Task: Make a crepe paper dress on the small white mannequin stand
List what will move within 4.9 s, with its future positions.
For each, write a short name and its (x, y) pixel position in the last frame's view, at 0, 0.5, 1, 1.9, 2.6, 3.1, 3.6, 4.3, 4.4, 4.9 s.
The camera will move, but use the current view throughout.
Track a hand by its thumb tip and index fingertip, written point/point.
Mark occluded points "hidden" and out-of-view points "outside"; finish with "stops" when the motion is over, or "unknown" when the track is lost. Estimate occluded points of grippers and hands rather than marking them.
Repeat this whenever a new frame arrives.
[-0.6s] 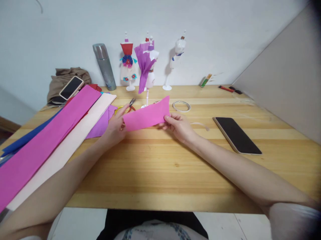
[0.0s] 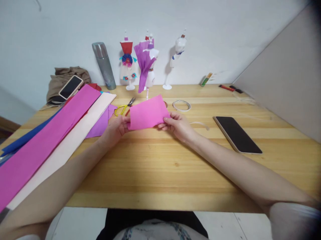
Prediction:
small pink crepe paper sheet: (148, 114) (145, 117) (145, 119) stops
left hand: (127, 113)/(133, 121) (133, 122)/(129, 129) (136, 130)/(134, 130) (132, 126)/(130, 118) (148, 155)/(153, 139) (148, 157)/(150, 138) (148, 155)/(150, 138) (139, 136)/(141, 132) (139, 136)/(142, 133) (143, 137)/(143, 129)
right hand: (159, 118)/(162, 119) (158, 120)/(163, 124) (161, 126)/(162, 127) (160, 128)/(165, 129) (159, 128)/(165, 129) (161, 127)/(166, 128) (157, 130)/(151, 133) (152, 135)/(149, 132) (152, 135)/(150, 132) (152, 134)/(151, 134)

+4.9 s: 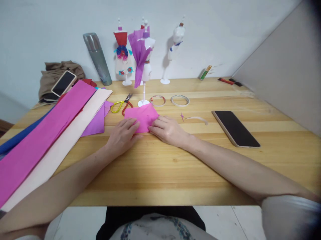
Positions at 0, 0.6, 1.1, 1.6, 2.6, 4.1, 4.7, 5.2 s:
left hand: (141, 134)/(141, 125) (136, 130)/(137, 132) (135, 130)/(137, 132) (135, 131)/(135, 135) (133, 126)/(126, 130) (130, 135)/(122, 139) (130, 132)/(122, 137) (130, 133)/(124, 139)
right hand: (150, 131)/(148, 131) (148, 136)/(146, 130) (161, 113)/(158, 116) (155, 123)/(154, 109) (156, 118)/(157, 116) (155, 128)/(159, 130) (153, 127)/(158, 129) (153, 127)/(160, 126)

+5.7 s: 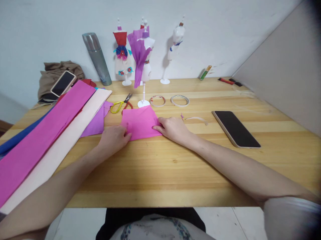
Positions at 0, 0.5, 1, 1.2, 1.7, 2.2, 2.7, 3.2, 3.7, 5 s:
small pink crepe paper sheet: (141, 124) (140, 123) (140, 124) (140, 124) (139, 121) (139, 122) (140, 123) (141, 123) (141, 125) (166, 80)
left hand: (129, 133)/(124, 139) (129, 133)/(124, 139) (130, 133)/(124, 140) (128, 131)/(122, 136) (138, 140)/(147, 136) (135, 143)/(142, 135) (126, 147)/(131, 137) (120, 141)/(122, 146) (126, 130)/(123, 113) (123, 76)/(123, 71)
right hand: (154, 127)/(159, 126) (152, 129)/(151, 133) (148, 133)/(151, 133) (147, 136)/(151, 133) (149, 128)/(151, 133) (156, 132)/(150, 131) (162, 134)/(151, 136) (162, 122)/(157, 122) (157, 125)/(148, 118) (174, 84)/(176, 81)

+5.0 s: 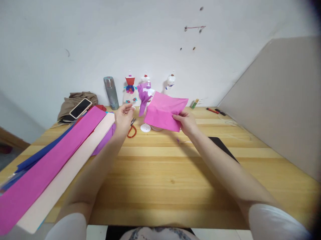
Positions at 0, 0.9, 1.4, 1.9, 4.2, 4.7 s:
small pink crepe paper sheet: (165, 112) (166, 110) (162, 122) (153, 135) (120, 125) (137, 143)
scissors with yellow and red handles: (132, 127) (132, 127) (132, 127) (132, 127) (140, 144) (150, 151)
left hand: (133, 109)/(133, 105) (129, 111)/(131, 107) (144, 119)/(143, 124) (143, 129)/(140, 127) (124, 127)/(120, 122) unknown
right hand: (171, 116)/(172, 112) (172, 113)/(176, 112) (169, 124)/(171, 121) (162, 133)/(160, 133) (141, 145)/(141, 142) (145, 144)/(145, 140)

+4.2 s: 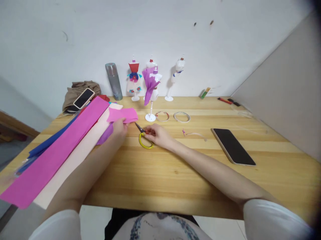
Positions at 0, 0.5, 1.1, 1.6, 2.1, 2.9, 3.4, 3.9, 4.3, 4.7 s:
small pink crepe paper sheet: (123, 115) (140, 134) (154, 134) (153, 128) (153, 128) (157, 135) (154, 138) (154, 136) stops
scissors with yellow and red handles: (144, 135) (154, 142) stops
right hand: (145, 136)/(144, 133) (149, 135)/(149, 130) (164, 126)/(167, 125) (164, 114)/(168, 119) (165, 111)/(169, 118) (160, 121)/(164, 129) (159, 124)/(159, 128) (163, 119)/(164, 123) (166, 116)/(167, 120) (166, 116)/(168, 121)

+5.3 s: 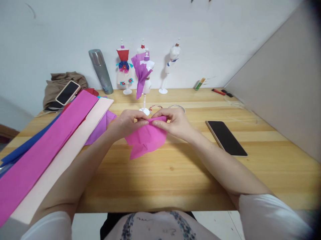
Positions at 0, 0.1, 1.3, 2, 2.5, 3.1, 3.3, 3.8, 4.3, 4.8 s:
small pink crepe paper sheet: (146, 137) (147, 138) (145, 122) (145, 125) (142, 125) (140, 125) (138, 124) (134, 143) (140, 139) (137, 136)
left hand: (147, 122)/(148, 124) (147, 122)/(148, 125) (130, 105)/(123, 111) (132, 110)/(127, 109) (130, 107)/(123, 113) (127, 104)/(120, 111) (124, 103)/(118, 110) (145, 121)/(142, 129) (138, 113)/(130, 121) (137, 112)/(131, 120)
right hand: (151, 121)/(151, 123) (150, 121)/(151, 124) (161, 107)/(165, 112) (159, 110)/(161, 114) (158, 111)/(162, 114) (155, 113)/(160, 120) (154, 115)/(159, 121) (146, 127)/(145, 126) (147, 125)/(150, 127) (145, 128)/(158, 130)

